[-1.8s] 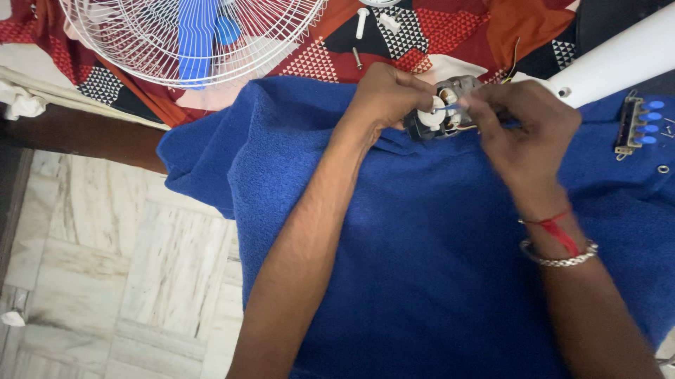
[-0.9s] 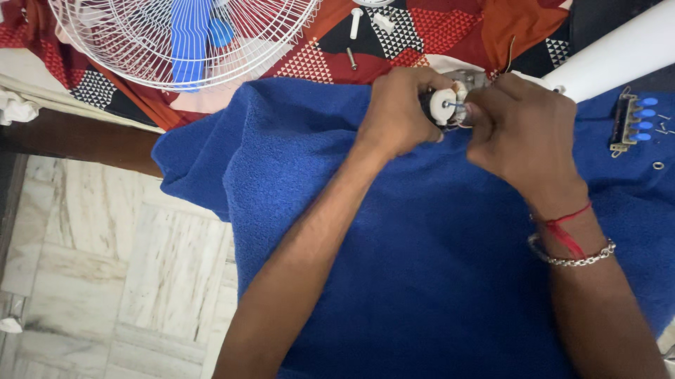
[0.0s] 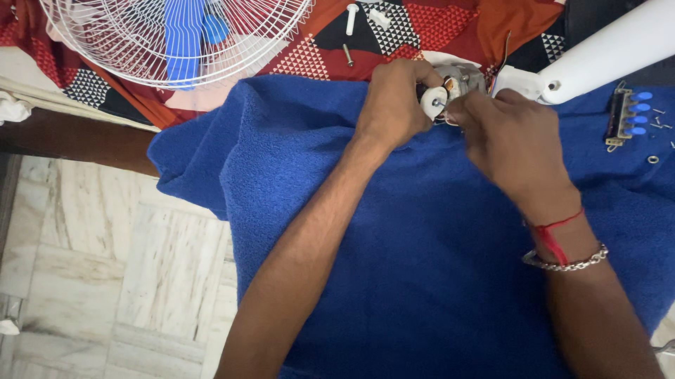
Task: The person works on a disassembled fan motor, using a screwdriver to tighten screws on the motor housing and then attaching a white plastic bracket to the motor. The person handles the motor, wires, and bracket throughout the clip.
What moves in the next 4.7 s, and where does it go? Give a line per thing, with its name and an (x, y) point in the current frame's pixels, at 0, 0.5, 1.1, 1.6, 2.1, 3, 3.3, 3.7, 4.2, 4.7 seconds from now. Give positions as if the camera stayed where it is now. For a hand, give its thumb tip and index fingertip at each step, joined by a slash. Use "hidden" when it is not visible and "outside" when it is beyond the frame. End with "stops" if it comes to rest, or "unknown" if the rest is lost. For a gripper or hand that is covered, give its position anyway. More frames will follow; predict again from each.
small blue screwdriver: hidden hidden hidden hidden hidden hidden hidden (458, 114) (468, 140) hidden
left hand: (431, 117)/(439, 85) (431, 118)/(441, 87) (437, 111)/(441, 87) (433, 121)/(440, 88) (437, 117)/(444, 89) (435, 126)/(442, 88) (435, 125)/(441, 87) (437, 128)/(441, 87) (437, 131)/(442, 90) (438, 124)/(442, 93)
right hand: (461, 117)/(462, 113) (456, 112)/(460, 108) (446, 116)/(465, 124) (454, 113)/(462, 127) (444, 117)/(457, 123) (442, 114)/(446, 122) (438, 117)/(444, 123) (460, 125)/(455, 103) (451, 119)/(449, 116) (450, 121)/(454, 110)

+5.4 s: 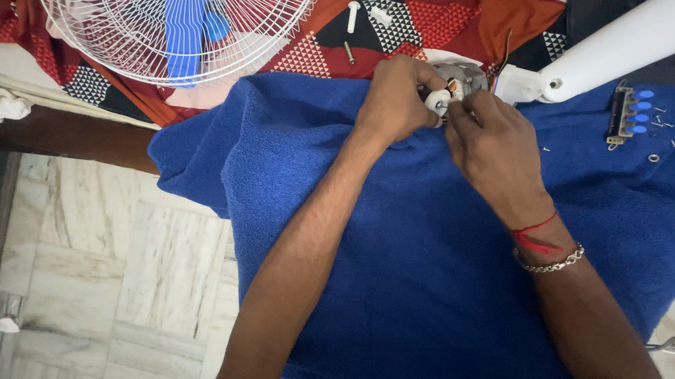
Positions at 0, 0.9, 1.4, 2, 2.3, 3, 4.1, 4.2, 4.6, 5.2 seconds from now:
small blue screwdriver: hidden hidden hidden hidden (453, 127) (477, 123) (476, 124) (463, 120) (466, 125) (462, 128)
left hand: (438, 121)/(440, 86) (439, 127)/(443, 93) (441, 131)/(444, 92) stops
right hand: (447, 124)/(451, 109) (451, 123)/(465, 125) (452, 119)/(464, 116) (450, 118)/(454, 120) (454, 119)/(463, 126) (458, 117)/(474, 123) (458, 116)/(466, 130) (454, 116)/(463, 129) (449, 120)/(460, 118) (450, 114)/(453, 125)

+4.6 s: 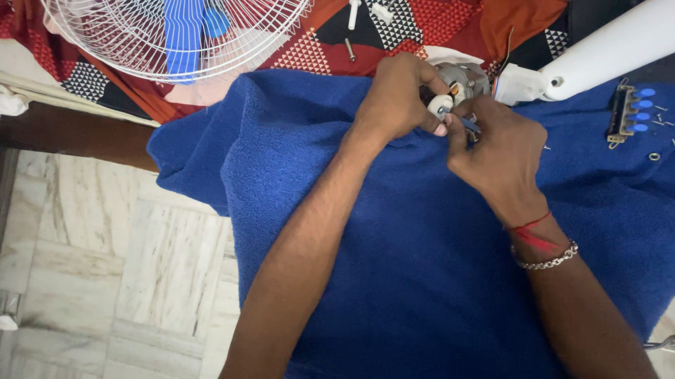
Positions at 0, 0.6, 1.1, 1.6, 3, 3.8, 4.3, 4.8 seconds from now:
small blue screwdriver: (465, 123) (462, 126) (459, 129) (451, 119) (451, 123) (449, 129) (455, 129) (449, 123)
left hand: (441, 130)/(444, 95) (439, 132)/(442, 93) (438, 132)/(442, 95) (433, 134)/(440, 96) (432, 135)/(431, 103) (434, 133)/(431, 102) (433, 135)/(430, 103) (432, 131)/(423, 103)
right hand: (449, 118)/(460, 116) (449, 112)/(452, 123) (452, 125)/(469, 126) (455, 126)/(470, 130) (451, 126)/(459, 125) (458, 125)/(452, 135) (445, 126)/(464, 125) (452, 122)/(455, 121)

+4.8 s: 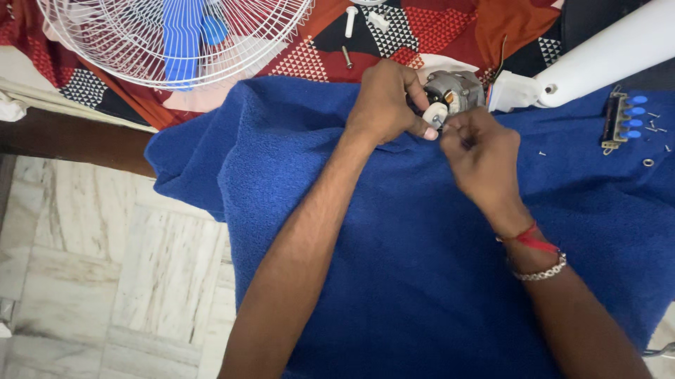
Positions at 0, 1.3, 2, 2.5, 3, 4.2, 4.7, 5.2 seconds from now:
right hand: (449, 126)/(452, 126) (455, 133)/(466, 140) (447, 132)/(456, 138) (445, 127)/(457, 129) (444, 123)/(458, 127) (444, 127)/(457, 130) stops

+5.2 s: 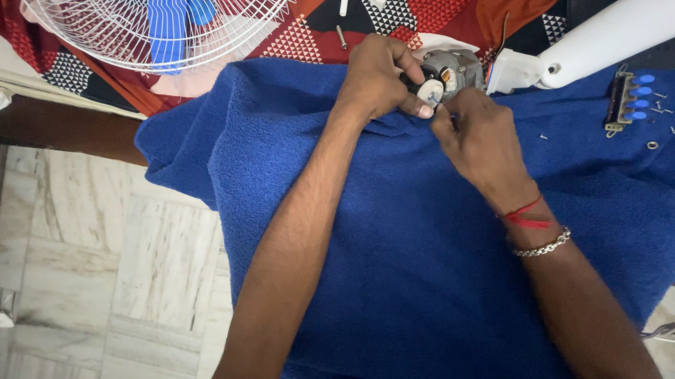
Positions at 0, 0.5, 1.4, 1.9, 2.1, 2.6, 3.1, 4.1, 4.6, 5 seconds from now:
grey fan motor with white gear and wires: (447, 77) (446, 75) (443, 80) (438, 77) (437, 77) (436, 77) (433, 71) (429, 69) (429, 67) (436, 74)
small blue screwdriver: (441, 106) (440, 100) (480, 96) (478, 101) (478, 100) (500, 107) (488, 121) (466, 146) stops
left hand: (427, 111)/(420, 78) (425, 111)/(421, 77) (420, 107)/(416, 72) (413, 106)/(423, 77) (410, 98)/(423, 72) (410, 97)/(423, 67) (409, 95)/(399, 66) (403, 94)/(404, 61) (405, 103)/(396, 31) (412, 108)/(404, 58)
right hand: (436, 110)/(453, 115) (441, 116)/(446, 101) (490, 92)/(490, 86) (473, 100)/(475, 100) (466, 99)/(471, 101) (489, 109)/(498, 102) (470, 144)/(475, 130) (570, 66)/(576, 77) (542, 140)/(540, 133) (566, 101)/(556, 106)

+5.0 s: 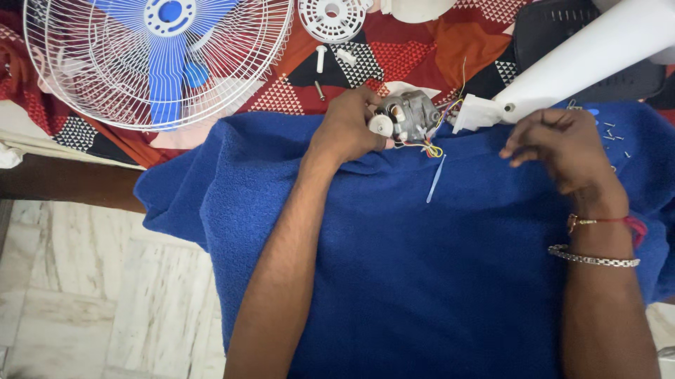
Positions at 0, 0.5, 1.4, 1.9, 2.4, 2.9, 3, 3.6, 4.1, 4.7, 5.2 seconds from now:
grey fan motor with white gear and wires: (406, 117) (409, 121) (407, 122) (408, 124) (410, 132) (406, 117) (411, 118) (380, 46) (422, 104) (407, 111) (401, 107)
white plastic bracket: (477, 113) (476, 114) (480, 134) (482, 123) (488, 122) (480, 118) (483, 120) (483, 72) (483, 85) (473, 87) (493, 100)
white fan stand with base: (605, 45) (605, 45) (605, 45) (605, 45) (605, 45) (605, 45) (605, 45) outside outside outside outside
left hand: (388, 147)/(377, 105) (388, 170)/(386, 99) (378, 139)/(377, 105) (375, 112)/(366, 107) (361, 128)/(363, 125) (409, 139)/(381, 111) (408, 147)/(379, 122) (361, 41)/(358, 54) (415, 101)/(393, 94) (393, 103)/(384, 111) (385, 103)/(374, 110)
right hand: (522, 134)/(515, 139) (470, 127)/(482, 97) (484, 156)/(496, 133) (592, 73)/(575, 98) (483, 118)/(496, 106) (494, 123)/(503, 109) (505, 121)/(512, 110) (553, 90)/(556, 88) (541, 93)/(599, 74) (560, 70)/(559, 78) (658, 50)/(640, 55)

